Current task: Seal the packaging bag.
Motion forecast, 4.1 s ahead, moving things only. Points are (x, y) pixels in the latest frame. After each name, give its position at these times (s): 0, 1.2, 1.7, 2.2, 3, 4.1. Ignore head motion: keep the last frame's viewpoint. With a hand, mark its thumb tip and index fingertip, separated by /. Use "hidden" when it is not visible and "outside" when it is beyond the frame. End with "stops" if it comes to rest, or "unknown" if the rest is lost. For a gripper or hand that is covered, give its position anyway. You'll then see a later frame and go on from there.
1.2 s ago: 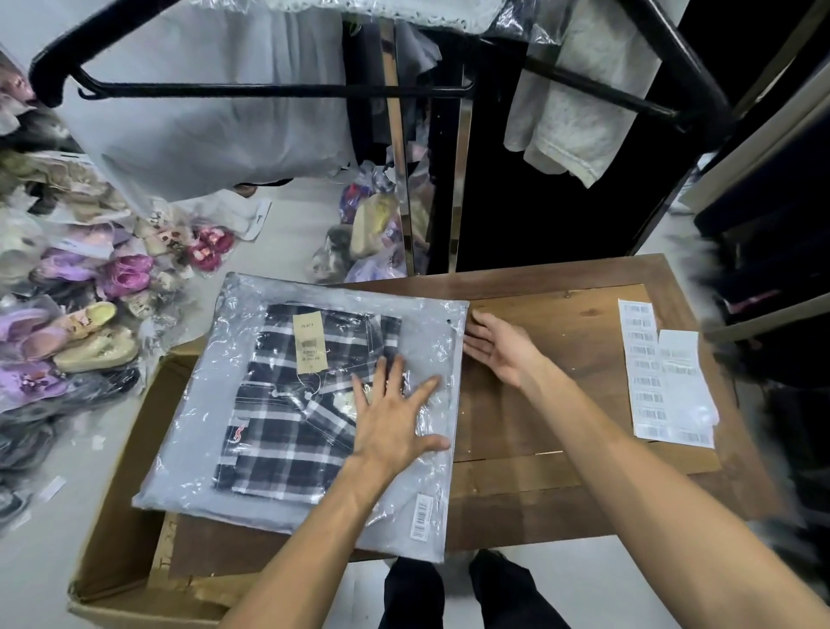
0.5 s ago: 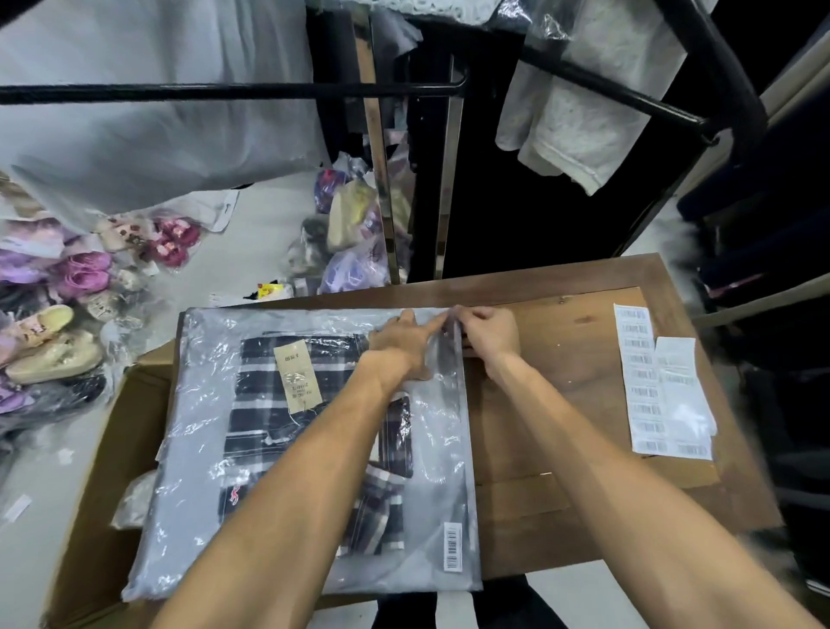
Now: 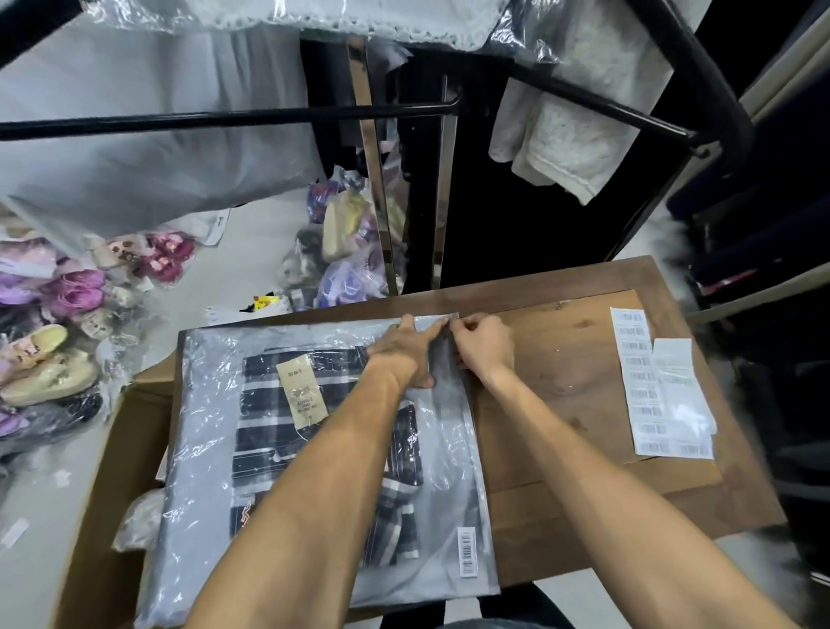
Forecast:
clear plastic zip bag with plaid shirt: (315, 457) (321, 454) (319, 455) (321, 458) (333, 473) (351, 468)
left hand: (429, 387)/(443, 316) (422, 385)/(448, 314) (434, 383)/(448, 310) (466, 482)/(474, 421) (487, 510)/(480, 407) (388, 407)/(397, 373)
right hand: (451, 316)/(447, 331) (466, 370)/(463, 376) (473, 433)/(468, 437) (480, 438)/(478, 448) (509, 501)/(506, 511) (449, 440)/(455, 425)

